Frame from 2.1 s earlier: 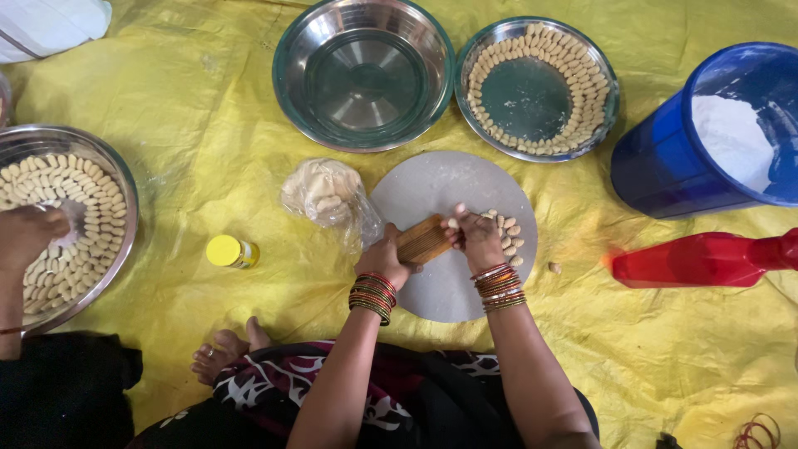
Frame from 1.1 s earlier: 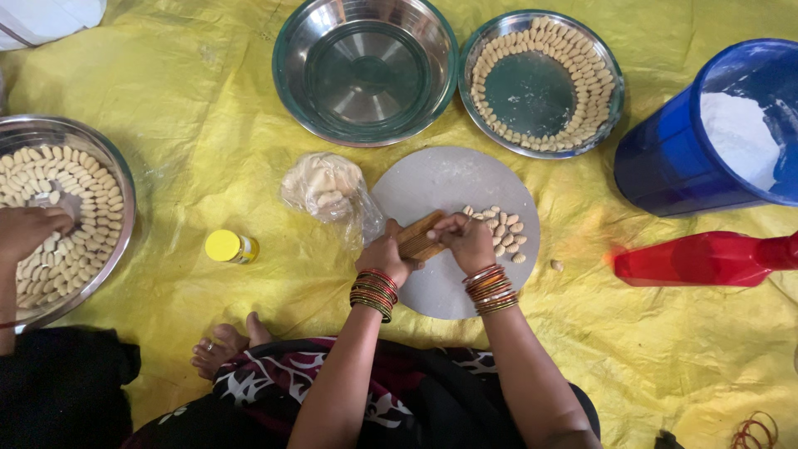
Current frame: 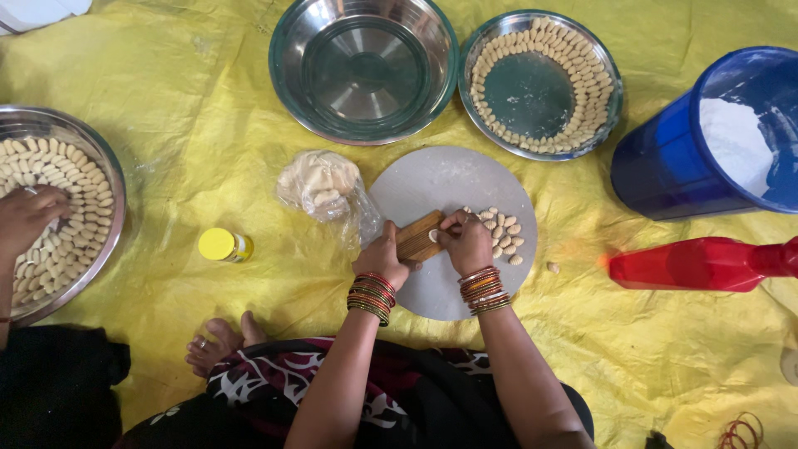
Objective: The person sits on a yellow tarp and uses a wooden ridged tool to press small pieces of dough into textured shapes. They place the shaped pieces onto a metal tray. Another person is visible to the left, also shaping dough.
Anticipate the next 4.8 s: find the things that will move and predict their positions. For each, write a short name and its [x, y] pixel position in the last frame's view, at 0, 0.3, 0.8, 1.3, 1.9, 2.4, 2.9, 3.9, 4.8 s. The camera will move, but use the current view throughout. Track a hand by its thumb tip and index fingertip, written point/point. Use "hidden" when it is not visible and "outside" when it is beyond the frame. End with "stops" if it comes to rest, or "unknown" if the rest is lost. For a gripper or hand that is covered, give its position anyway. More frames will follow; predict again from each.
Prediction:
ridged wooden paddle: [418, 238] [418, 238] [420, 240] [419, 240] [425, 240] [434, 233] [434, 233] [434, 233] [423, 246]
left hand: [419, 266]/[392, 235] [419, 266]/[393, 236] [418, 269]/[393, 237] [417, 268]/[392, 237] [419, 266]/[394, 237] [386, 220]/[399, 219] [403, 222]/[404, 228] [414, 234]/[409, 225] [414, 272]/[395, 239]
right hand: [434, 236]/[445, 228] [446, 233]/[451, 227] [455, 229]/[455, 225] [434, 235]/[446, 221] [511, 216]/[506, 210] [410, 259]/[401, 240] [405, 256]/[410, 243] [466, 217]/[458, 208] [459, 215]/[452, 217]

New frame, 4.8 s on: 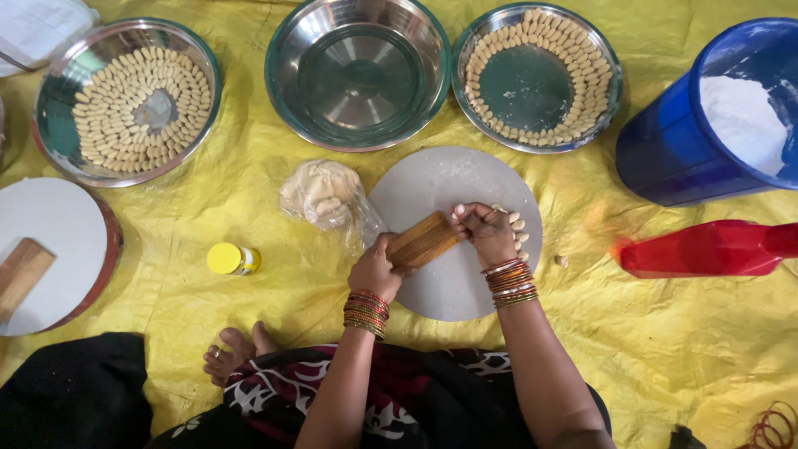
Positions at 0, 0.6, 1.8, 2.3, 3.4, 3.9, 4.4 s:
small dough piece: [459, 211] hidden [444, 231] [447, 231] [481, 199] stops
left hand: [416, 269]/[396, 238] [416, 271]/[396, 238] [412, 271]/[392, 239] [411, 271]/[392, 240] [413, 268]/[393, 236] [385, 221]/[398, 214] [404, 223]/[409, 211]
right hand: [457, 209]/[451, 212] [424, 242]/[431, 235] [451, 228]/[455, 226] [464, 231]/[457, 218] [493, 205]/[488, 193] [416, 254]/[405, 234] [415, 248]/[411, 236]

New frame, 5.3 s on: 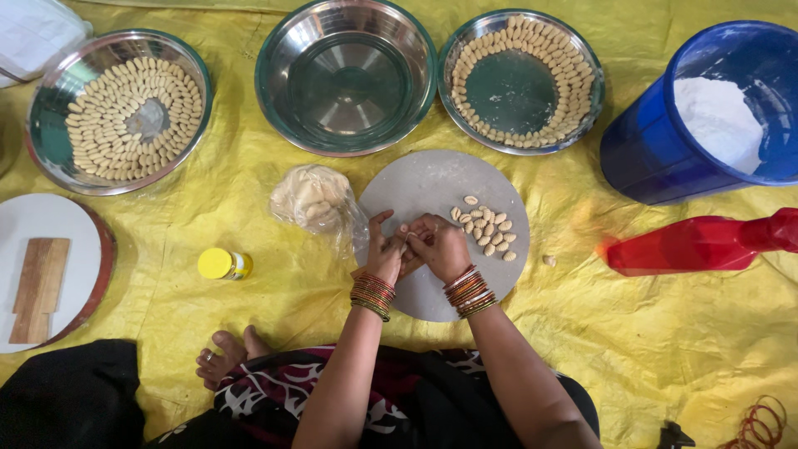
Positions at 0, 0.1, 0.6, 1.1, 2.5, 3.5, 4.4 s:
small dough piece: [404, 228] [405, 229] [444, 211] [449, 211] [411, 233] [442, 207] [434, 224]
left hand: [405, 225]/[394, 213] [406, 225]/[392, 209] [408, 232]/[391, 211] [413, 231]/[407, 225] [410, 230]/[415, 241] [404, 238]/[406, 238] [412, 279]/[384, 240]
right hand: [408, 237]/[412, 229] [408, 235]/[413, 227] [450, 212]/[440, 204] [452, 209]/[447, 205] [417, 240]/[413, 230] [455, 207]/[444, 202] [437, 227]/[431, 219]

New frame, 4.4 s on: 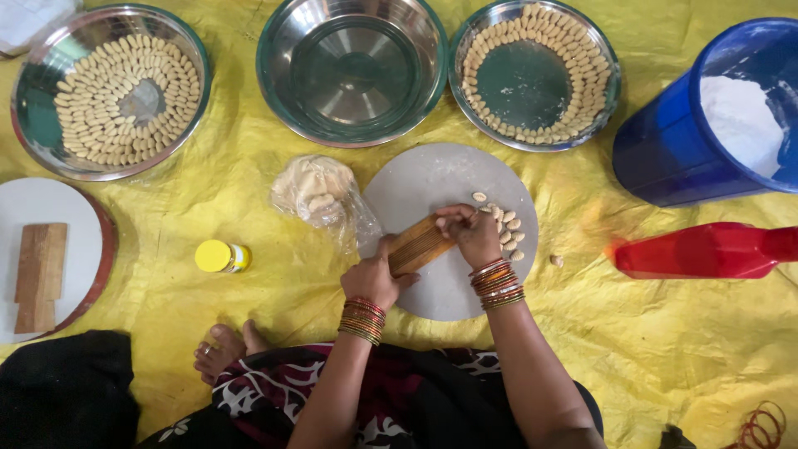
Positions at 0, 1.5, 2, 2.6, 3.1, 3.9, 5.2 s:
small dough piece: [443, 222] [435, 230] [437, 230] [446, 206] [455, 185] stops
left hand: [419, 277]/[391, 236] [417, 271]/[383, 240] [416, 274]/[384, 240] [417, 272]/[385, 240] [409, 231]/[396, 226] [407, 238]/[402, 221] [403, 254]/[407, 228]
right hand: [445, 224]/[439, 216] [441, 228]/[451, 220] [441, 222]/[452, 215] [457, 220]/[457, 212] [430, 232]/[425, 214] [419, 252]/[411, 238] [455, 217]/[444, 206]

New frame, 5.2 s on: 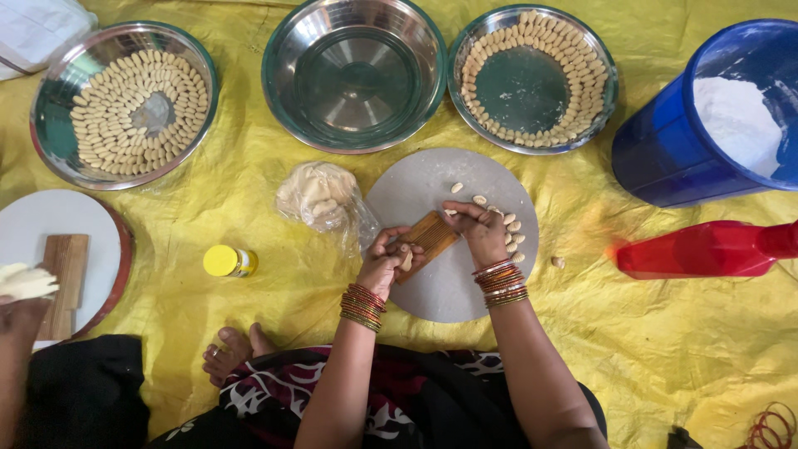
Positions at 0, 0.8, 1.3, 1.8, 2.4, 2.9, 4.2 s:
left hand: [406, 256]/[409, 230] [415, 251]/[411, 231] [418, 247]/[415, 236] [420, 257]/[410, 231] [423, 264]/[417, 233] [407, 248]/[402, 246] [418, 265]/[396, 229]
right hand: [457, 218]/[446, 207] [452, 211]/[447, 203] [449, 212]/[445, 209] [458, 203]/[454, 204] [454, 208]/[453, 204] [454, 212]/[453, 203] [425, 236]/[425, 228]

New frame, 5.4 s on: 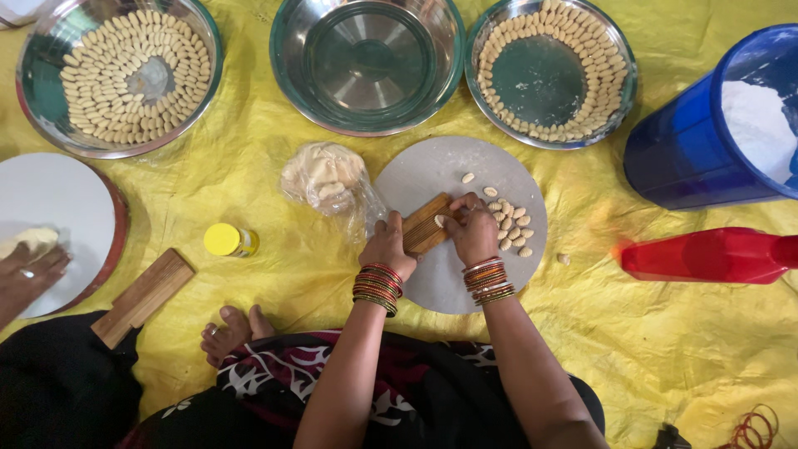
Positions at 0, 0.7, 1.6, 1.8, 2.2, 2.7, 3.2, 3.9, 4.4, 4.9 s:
ridged wooden paddle: [423, 227] [426, 226] [429, 227] [430, 226] [435, 225] [441, 218] [441, 218] [441, 218] [436, 226] [435, 227]
small dough piece: [440, 221] [443, 218] [447, 215] [451, 215] [475, 187] [475, 187] [475, 187] hidden hidden hidden
left hand: [420, 259]/[396, 221] [419, 259]/[397, 223] [419, 258]/[398, 222] [418, 258]/[398, 223] [419, 256]/[398, 224] [409, 215]/[422, 209] [427, 219]/[420, 198] [429, 245]/[413, 194] [418, 248]/[403, 221] [417, 249]/[402, 219]
right hand: [440, 221]/[456, 210] [454, 215]/[458, 208] [441, 221]/[452, 207] [445, 219]/[453, 212] [486, 195]/[488, 182] [418, 245]/[414, 230] [428, 233]/[425, 229] [462, 201]/[465, 188] [471, 193]/[467, 191] [471, 192]/[463, 192]

